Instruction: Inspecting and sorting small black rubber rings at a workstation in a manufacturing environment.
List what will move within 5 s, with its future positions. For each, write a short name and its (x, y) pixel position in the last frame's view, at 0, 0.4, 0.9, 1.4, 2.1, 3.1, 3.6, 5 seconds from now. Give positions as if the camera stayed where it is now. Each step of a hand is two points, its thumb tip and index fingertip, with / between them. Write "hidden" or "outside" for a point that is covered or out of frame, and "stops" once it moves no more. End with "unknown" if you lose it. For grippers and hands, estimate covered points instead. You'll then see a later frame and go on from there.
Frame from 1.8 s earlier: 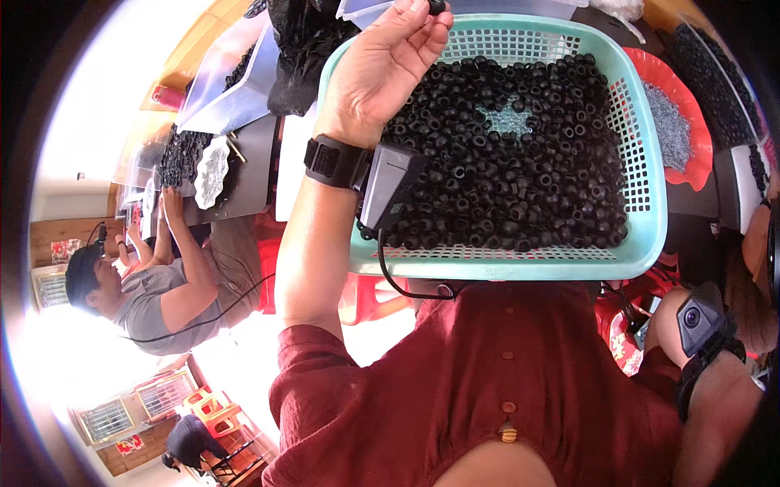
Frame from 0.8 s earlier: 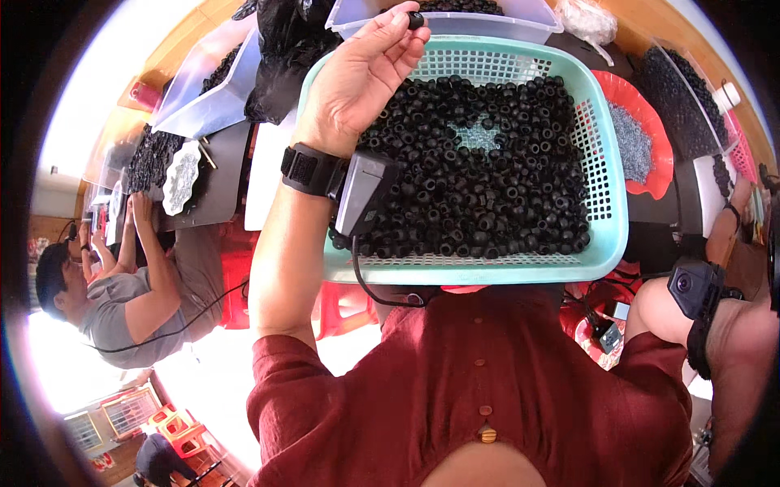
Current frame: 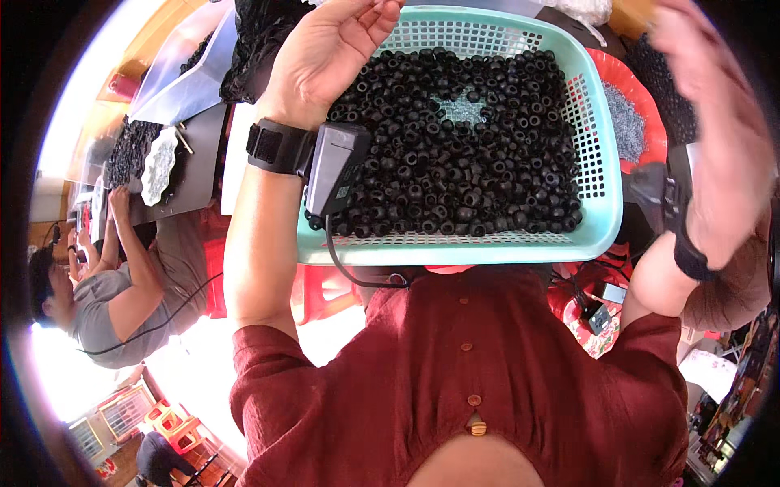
black rubber ring: outside outside outside (434, 17) (435, 21) (439, 11) (438, 11) outside
left hand: outside outside outside outside/(440, 2) (419, 3)/(436, 9) (425, 7)/outside (424, 10)/outside (430, 1)/outside
right hand: (590, 31)/(571, 0) (457, 106)/(460, 107) (446, 108)/(451, 107) outside (459, 2)/outside (462, 3)/outside (461, 4)/outside (460, 16)/outside

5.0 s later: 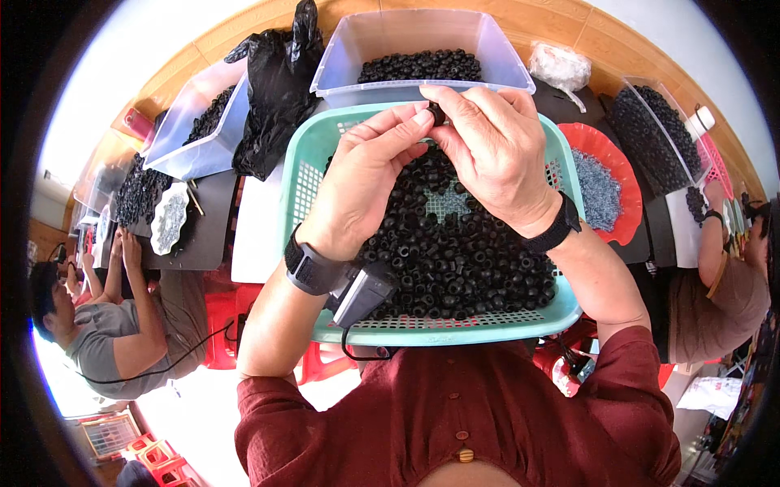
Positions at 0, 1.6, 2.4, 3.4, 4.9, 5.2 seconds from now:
small metal springs: hidden hidden hidden hidden (440, 185) (439, 138)
left hand: (417, 117)/(431, 109) (434, 116)/(444, 98) (408, 105)/(409, 93) (424, 134)/(428, 132) (397, 111)/(415, 114) (422, 135)/(429, 139)
right hand: (442, 129)/(433, 94) (442, 88)/(463, 144) (461, 65)/(431, 80) (463, 172)/(467, 166) (454, 182)/(457, 176) (453, 146)/(459, 137)

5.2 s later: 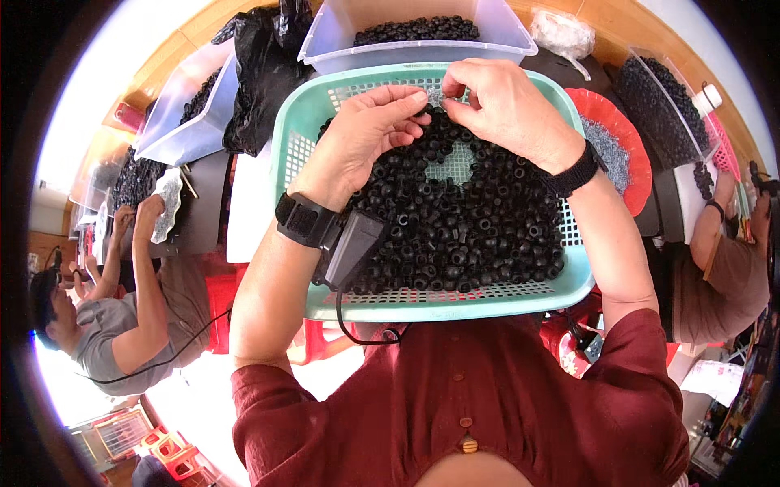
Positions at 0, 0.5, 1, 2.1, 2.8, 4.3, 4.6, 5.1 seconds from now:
small metal springs: (436, 99) (426, 88) (434, 94) hidden (431, 83) (438, 87) (435, 90) (431, 84)
right hand: (453, 106)/(458, 96) (441, 86)/(453, 101) (456, 96)/(462, 98) (441, 77)/(452, 104) (446, 85)/(454, 86) (447, 76)/(453, 80) (439, 78)/(452, 87) (453, 82)/(448, 74)

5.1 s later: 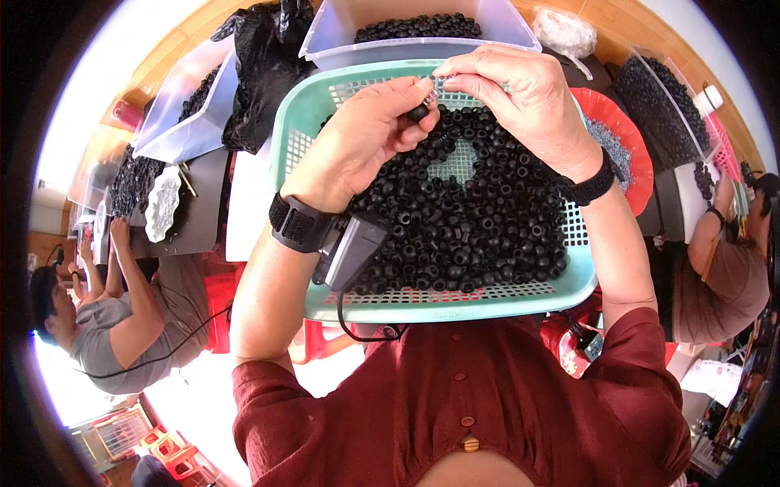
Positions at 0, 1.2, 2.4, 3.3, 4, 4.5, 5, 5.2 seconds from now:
black rubber ring: (417, 112) (416, 113) (425, 90) (453, 102) (417, 55) (433, 93) (424, 96) (432, 83)
left hand: (424, 82)/(434, 107) (427, 84)/(445, 109) (428, 99)/(424, 62) (439, 93)/(447, 65) (389, 47)/(412, 32) (415, 74)/(439, 75) (409, 74)/(426, 77) (414, 80)/(430, 71)
right hand: (457, 81)/(452, 72) (454, 82)/(463, 81) (459, 90)/(468, 83) (450, 80)/(464, 98) (446, 154)/(444, 145) (449, 64)/(441, 52) (443, 80)/(431, 62) (455, 65)/(444, 53)

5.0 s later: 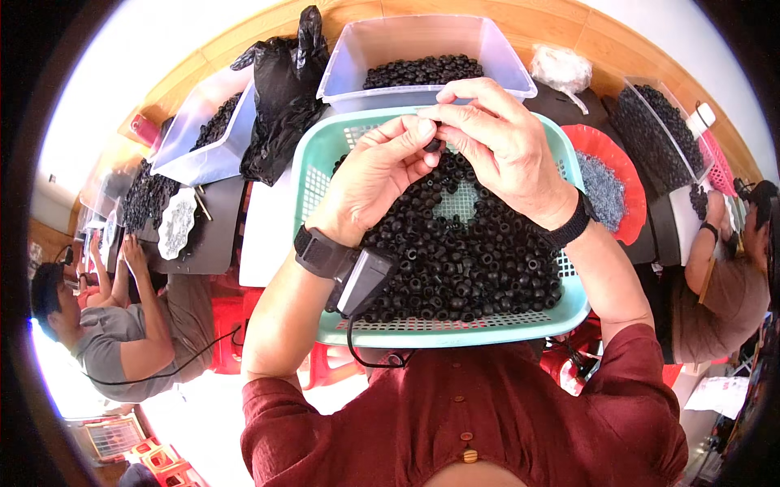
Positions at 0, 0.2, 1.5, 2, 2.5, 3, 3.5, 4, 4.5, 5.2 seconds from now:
black rubber ring: (431, 144) (439, 132) (440, 129) (445, 126) (444, 130) (436, 131) (439, 126) (442, 133) (445, 126) (443, 117)
black rubber ring: (436, 124) (447, 112) (444, 121) (448, 121) (446, 126) (438, 128) (441, 123) (444, 123) (446, 123) (445, 113)
left hand: (419, 124)/(433, 126) (423, 130)/(437, 121) (421, 128)/(430, 113) (425, 125)/(445, 120) (429, 128)/(449, 121) (418, 123)/(432, 122) (428, 128)/(443, 126) (437, 132)/(449, 130) (440, 132)/(449, 121) (440, 125)/(449, 113)
right hand: (449, 130)/(438, 114) (459, 117)/(449, 105) (444, 145)/(440, 104) (446, 146)/(444, 100) (443, 146)/(436, 107) (436, 149)/(431, 111) (440, 142)/(435, 107) (447, 143)/(428, 116) (448, 144)/(444, 105) (447, 141)/(441, 93)

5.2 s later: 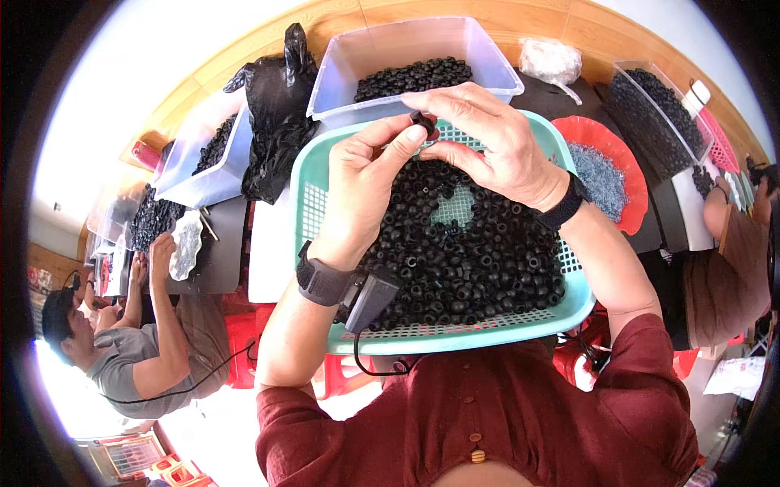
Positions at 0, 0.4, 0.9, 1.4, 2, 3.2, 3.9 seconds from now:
black rubber ring: (423, 124) (420, 125) (434, 134) (438, 133) hidden hidden hidden
black rubber ring: (424, 121) (420, 121) (434, 130) (440, 131) hidden hidden hidden
black rubber ring: hidden hidden hidden hidden hidden (389, 124) (375, 139)
left hand: (421, 133)/(430, 119) (418, 137)/(416, 122) (430, 142)/(430, 126) (429, 141)/(431, 128) (377, 112)/(389, 107) (381, 115)/(396, 108) (362, 132)/(380, 133)
right hand: (430, 147)/(416, 102) (418, 99)/(440, 162) (436, 109)/(474, 149) (439, 113)/(474, 150) outside/(505, 9) (425, 133)/(428, 122) (441, 175)/(443, 173)

